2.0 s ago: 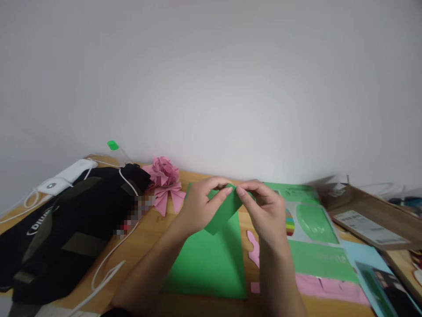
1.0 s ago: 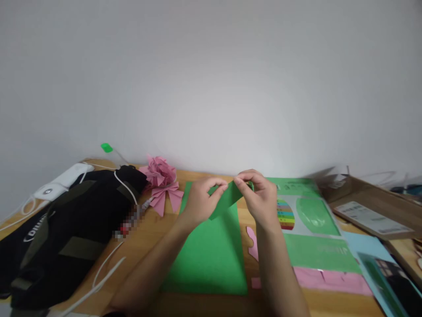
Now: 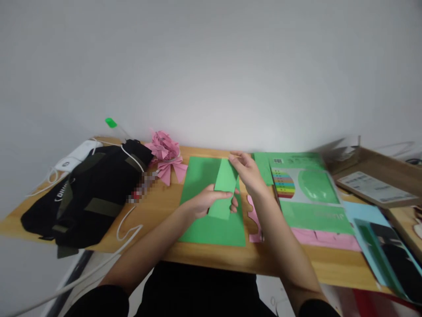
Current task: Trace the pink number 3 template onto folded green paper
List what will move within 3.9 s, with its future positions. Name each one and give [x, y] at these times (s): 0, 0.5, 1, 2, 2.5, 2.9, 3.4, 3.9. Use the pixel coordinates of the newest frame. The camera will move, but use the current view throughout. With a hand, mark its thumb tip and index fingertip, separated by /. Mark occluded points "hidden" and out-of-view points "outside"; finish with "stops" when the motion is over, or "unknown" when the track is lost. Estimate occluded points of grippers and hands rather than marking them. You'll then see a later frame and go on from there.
folded green paper strip: [224, 189] [217, 196] [213, 204] [219, 205] [217, 204] stops
pink number 3 template: [254, 216] [254, 216] [254, 216] [250, 221] [205, 194] [203, 190] stops
left hand: [239, 194]/[239, 197] [219, 187]/[228, 189] [204, 198]/[198, 188] [205, 198]/[206, 193] [199, 200]/[202, 192] [193, 197]/[199, 191] [198, 207]/[200, 195] [196, 203]/[199, 195]
right hand: [226, 156]/[226, 156] [226, 210]/[227, 199] [254, 228]/[252, 224] [258, 229]/[260, 232] [218, 201]/[219, 202] [215, 199]/[216, 201] stops

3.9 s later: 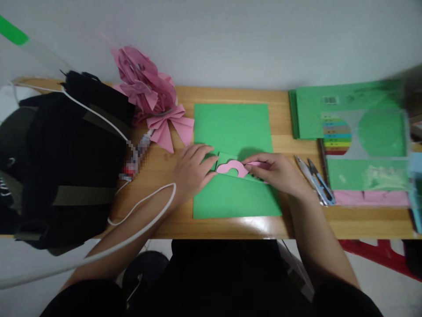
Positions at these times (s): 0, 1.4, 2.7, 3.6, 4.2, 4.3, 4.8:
folded green paper strip: [241, 168] [246, 181] stops
pink number 3 template: [244, 169] [278, 189] [253, 175] [245, 176] stops
left hand: [215, 171]/[217, 159] [220, 163]/[222, 153] [238, 186]/[235, 169] [236, 179]/[234, 160] [234, 176]/[233, 158] stops
right hand: [245, 167]/[241, 166] [267, 183]/[266, 179] [253, 178]/[251, 175] [247, 180]/[247, 177] [246, 181]/[247, 176] stops

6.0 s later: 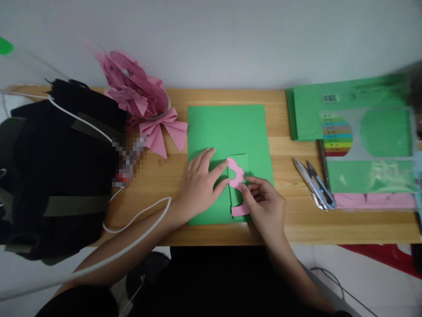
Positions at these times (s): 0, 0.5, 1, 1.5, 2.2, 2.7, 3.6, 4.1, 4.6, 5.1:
left hand: [228, 179]/[228, 162] [226, 178]/[228, 163] [226, 178]/[228, 163] [226, 178]/[228, 163] [228, 179]/[228, 163] [228, 179]/[228, 163] [226, 200]/[233, 184] [222, 198]/[232, 185] stops
right hand: [241, 185]/[242, 179] [241, 185]/[243, 179] [241, 185]/[242, 180] [247, 185]/[246, 179] [245, 190]/[239, 179] [235, 208]/[233, 183] stops

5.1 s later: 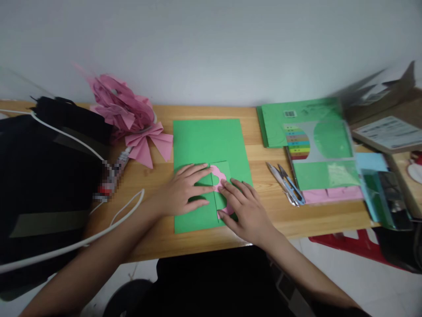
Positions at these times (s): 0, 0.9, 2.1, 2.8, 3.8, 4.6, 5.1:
clear gel pen: [282, 183] [282, 183] [283, 182] [279, 176] [244, 162] [243, 168] [241, 169]
right hand: [219, 212]/[218, 188] [269, 175]/[268, 171] [289, 179]/[288, 179] [284, 163]/[273, 156] [224, 161]/[220, 168] [224, 165]/[217, 173] [221, 164]/[215, 172]

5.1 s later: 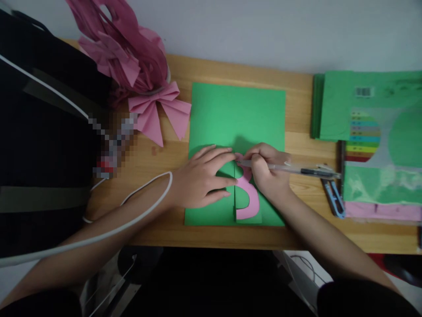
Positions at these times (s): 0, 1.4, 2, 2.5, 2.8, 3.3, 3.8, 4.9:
clear gel pen: [289, 169] [291, 169] [290, 169] [307, 166] [299, 182] [290, 180] [290, 180] [299, 182]
right hand: [253, 155]/[243, 164] [255, 156]/[245, 168] [256, 157]/[244, 166] [268, 154]/[258, 162] [266, 162]/[255, 168] [256, 162]/[245, 168] [255, 163]/[246, 168] [264, 166]/[252, 174]

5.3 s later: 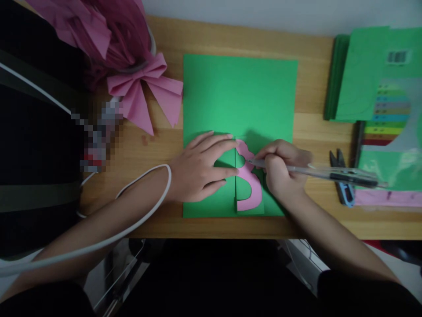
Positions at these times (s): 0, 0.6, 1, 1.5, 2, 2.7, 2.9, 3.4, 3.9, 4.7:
clear gel pen: [311, 172] [313, 173] [312, 174] [307, 174] [302, 172] [301, 169] [300, 169] [334, 160] [304, 136] [303, 138]
right hand: [268, 156]/[256, 165] [267, 158]/[255, 169] [265, 158]/[255, 171] [260, 160]/[250, 173] [256, 160]/[247, 171] [256, 158]/[248, 171] [255, 158]/[247, 170] [306, 127]/[273, 141] [261, 128]/[251, 138] [259, 128]/[248, 140]

